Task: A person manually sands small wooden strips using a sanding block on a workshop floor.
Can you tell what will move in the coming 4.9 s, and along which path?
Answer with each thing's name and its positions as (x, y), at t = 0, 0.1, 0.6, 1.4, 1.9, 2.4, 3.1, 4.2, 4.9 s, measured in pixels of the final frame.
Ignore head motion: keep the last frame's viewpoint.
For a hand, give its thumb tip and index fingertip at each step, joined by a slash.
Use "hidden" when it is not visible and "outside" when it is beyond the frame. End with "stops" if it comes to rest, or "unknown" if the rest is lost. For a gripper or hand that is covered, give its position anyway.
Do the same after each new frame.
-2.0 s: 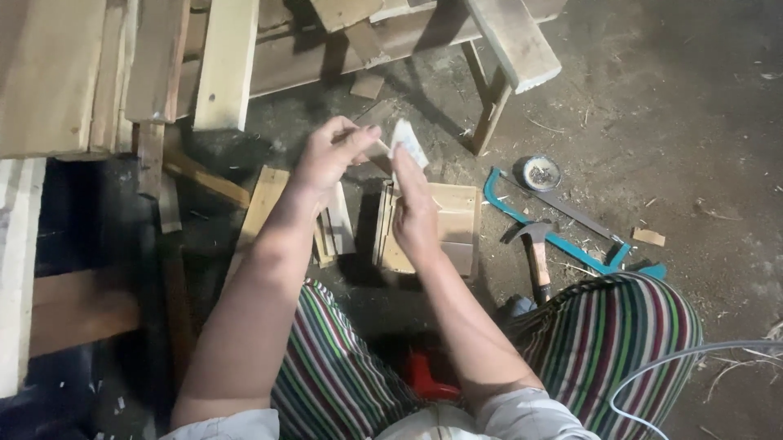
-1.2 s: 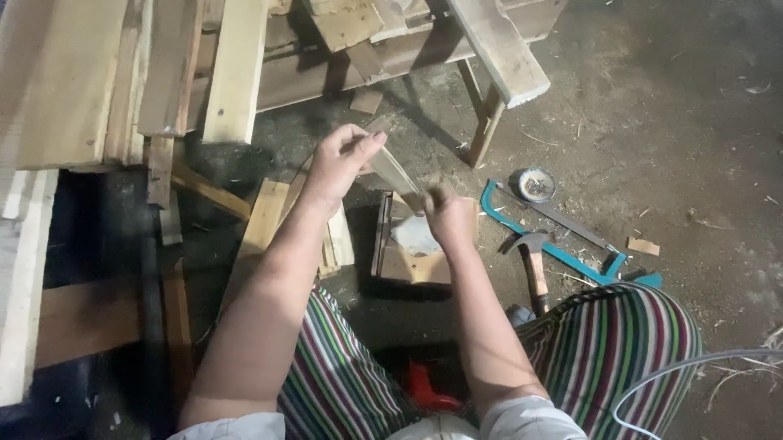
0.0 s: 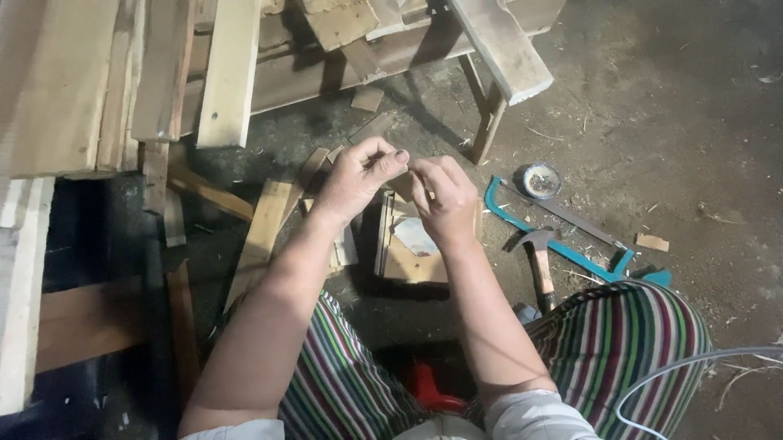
thin pale wooden strip: (403, 182) (402, 182) (408, 186) (408, 190) (382, 176) (373, 170) (431, 184) (426, 158) (379, 186)
sandpaper piece with white backing: (416, 236) (416, 236) (416, 236) (416, 236) (414, 234) (420, 219) (444, 246) (417, 188) (395, 171)
left hand: (407, 156)/(402, 166) (407, 155)/(401, 165) (413, 159)/(403, 168) (412, 173)/(400, 172) (351, 126)/(334, 121) (324, 147)/(318, 112) (395, 183)/(394, 174) (435, 169)/(404, 158) (386, 166)/(387, 164)
right hand: (416, 166)/(409, 163) (416, 167)/(411, 165) (420, 166)/(414, 167) (413, 169)/(415, 179) (428, 236)/(430, 223) (429, 232)/(423, 235) (453, 222)/(465, 224) (420, 186)/(425, 153) (391, 192)/(405, 192)

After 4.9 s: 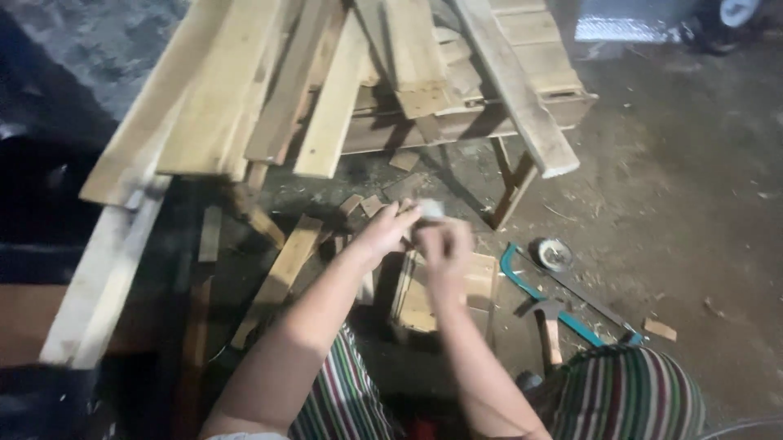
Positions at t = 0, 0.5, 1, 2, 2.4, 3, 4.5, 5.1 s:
thin pale wooden strip: (410, 225) (403, 225) (398, 219) (403, 208) (392, 209) (394, 217) stops
sandpaper piece with white backing: (428, 214) (436, 265) (426, 226) (418, 211) (403, 221) (423, 230) (418, 204) (409, 218)
left hand: (420, 208)/(419, 207) (379, 176)/(377, 181) (375, 171)/(373, 176) (380, 164)/(385, 172) (372, 176)/(383, 154) (364, 158)/(387, 161) (405, 174)/(412, 156) (368, 162)/(384, 161)
right hand: (423, 231)/(435, 233) (440, 284)/(431, 265) (427, 252)/(415, 233) (426, 244)/(415, 221) (414, 257)/(402, 228) (414, 249)/(411, 229) (414, 236)/(405, 209) (407, 242)/(399, 225)

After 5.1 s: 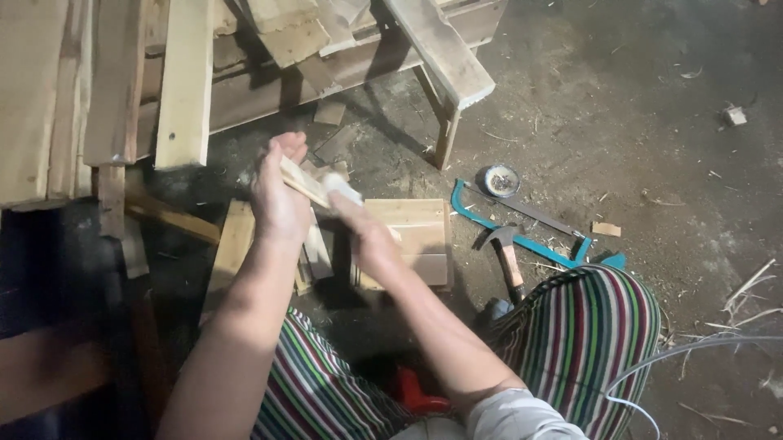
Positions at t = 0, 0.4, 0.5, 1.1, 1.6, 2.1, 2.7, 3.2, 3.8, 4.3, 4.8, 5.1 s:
thin pale wooden strip: (323, 196) (325, 203) (324, 200) (333, 201) (331, 204) (331, 199) (328, 194) (332, 190) (327, 197) (333, 197) (338, 201) (330, 196)
sandpaper piece with white backing: (341, 191) (387, 225) (369, 209) (386, 220) (389, 223) (356, 195) (357, 191) (349, 176) (347, 193) (380, 215) (382, 214) (347, 184)
left hand: (267, 141)/(288, 135) (252, 144)/(280, 145) (255, 142)/(283, 142) (274, 138)/(301, 127) (270, 136)/(288, 135) (272, 135)/(307, 140) (263, 135)/(310, 130) (293, 137)/(306, 140) (298, 161)/(291, 134) (299, 157)/(291, 126) (309, 162)/(297, 122) (314, 164)/(306, 125)
right hand: (345, 216)/(332, 200) (380, 246)/(378, 228) (370, 233)/(359, 215) (385, 230)/(372, 214) (393, 241)/(376, 224) (363, 228)/(346, 204) (361, 210)/(346, 194) (360, 220)/(341, 184) (370, 231)/(342, 200) (386, 234)/(372, 213) (391, 232)/(374, 211) (361, 221)/(337, 198)

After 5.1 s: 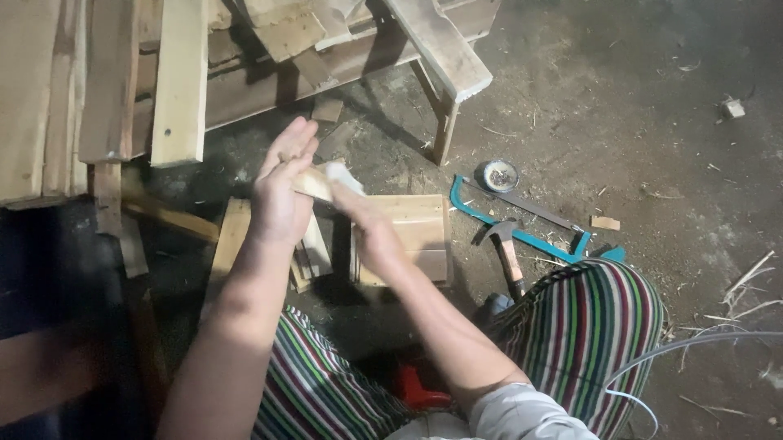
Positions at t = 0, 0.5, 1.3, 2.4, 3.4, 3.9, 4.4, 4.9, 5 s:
thin pale wooden strip: (325, 192) (335, 188) (318, 175) (321, 195) (328, 192) (321, 194) (328, 195) (332, 184) (330, 187)
sandpaper piece with white backing: (343, 180) (385, 207) (338, 157) (382, 212) (336, 158) (357, 188) (389, 221) hidden hidden
left hand: (308, 160)/(299, 120) (304, 151)/(291, 148) (303, 133)/(302, 135) (275, 137)/(302, 129) (320, 147)/(306, 139) (299, 141)/(310, 146) (307, 141)/(304, 150) (308, 139)/(308, 151) (313, 144)/(313, 154)
right hand: (357, 217)/(332, 195) (387, 228)/(373, 202) (348, 198)/(323, 168) (381, 225)/(375, 213) (354, 194)/(331, 164) (362, 220)/(353, 197) (398, 226)/(384, 210) (373, 209)/(372, 191) (358, 189)/(353, 175)

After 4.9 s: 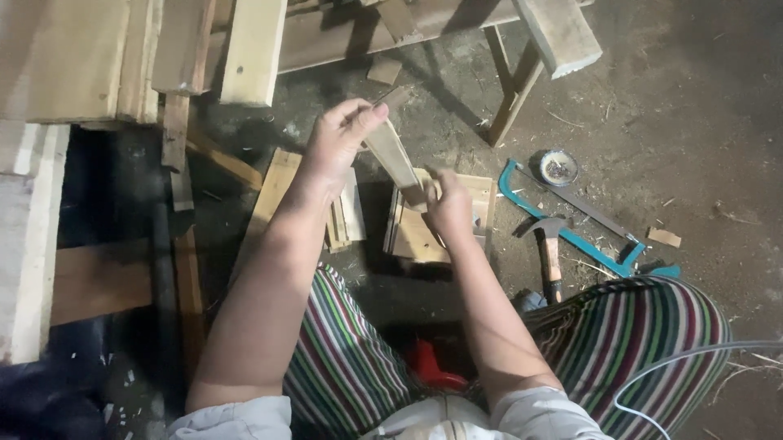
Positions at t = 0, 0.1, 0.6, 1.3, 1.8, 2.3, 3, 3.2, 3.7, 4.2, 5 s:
thin pale wooden strip: (393, 156) (395, 159) (410, 173) (410, 175) (377, 166) (374, 157) (380, 159) (380, 163) (369, 149) (369, 159) (376, 160)
sandpaper piece with white backing: hidden hidden hidden (445, 233) (448, 210) (401, 114) (412, 172) (390, 152) (390, 163) (468, 210) (471, 214)
left hand: (387, 104)/(380, 118) (391, 110)/(384, 122) (423, 135)/(416, 147) (417, 131)/(415, 147) (342, 99)/(369, 107) (350, 102)/(376, 90) (337, 91)/(363, 76) (331, 94)/(355, 77) (308, 83)/(332, 83) (310, 81)/(331, 84) (335, 87)/(355, 91)
right hand: (425, 190)/(427, 171) (421, 166)/(420, 150) (424, 159)/(421, 154) (447, 152)/(444, 154) (439, 233)/(453, 208) (409, 169)/(407, 137) (411, 187)/(401, 168) (384, 189)/(378, 161) (390, 194)/(386, 170) (451, 226)/(450, 198) (430, 197)/(428, 201)

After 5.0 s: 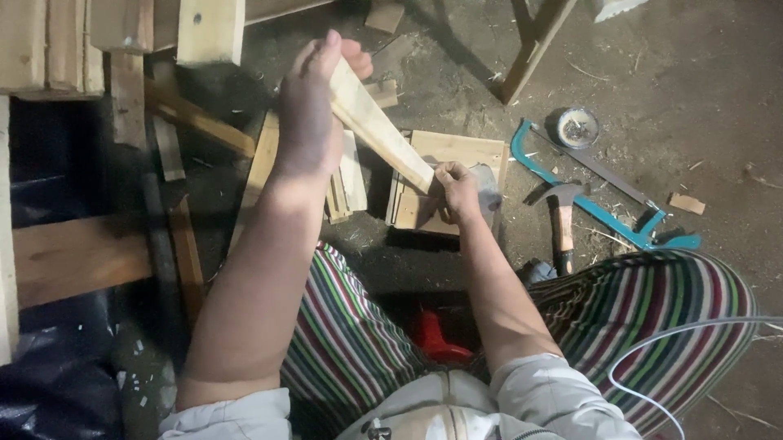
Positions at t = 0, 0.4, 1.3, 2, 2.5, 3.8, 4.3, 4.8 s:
thin pale wooden strip: (379, 131) (384, 132) (384, 127) (381, 126) (384, 131) (404, 110) stops
left hand: (330, 44)/(355, 50) (346, 50)/(370, 56) (343, 38)/(374, 47) (329, 35)/(356, 45) (317, 35)/(308, 35) (375, 49)/(362, 49) (372, 48)/(362, 49) (383, 57)/(372, 53)
right hand: (440, 171)/(438, 175) (446, 173)/(444, 173) (453, 179)/(458, 178) (428, 193)/(440, 191) (445, 183)/(452, 181) (454, 179)/(457, 155) (453, 175)/(452, 143) (443, 150)/(443, 139)

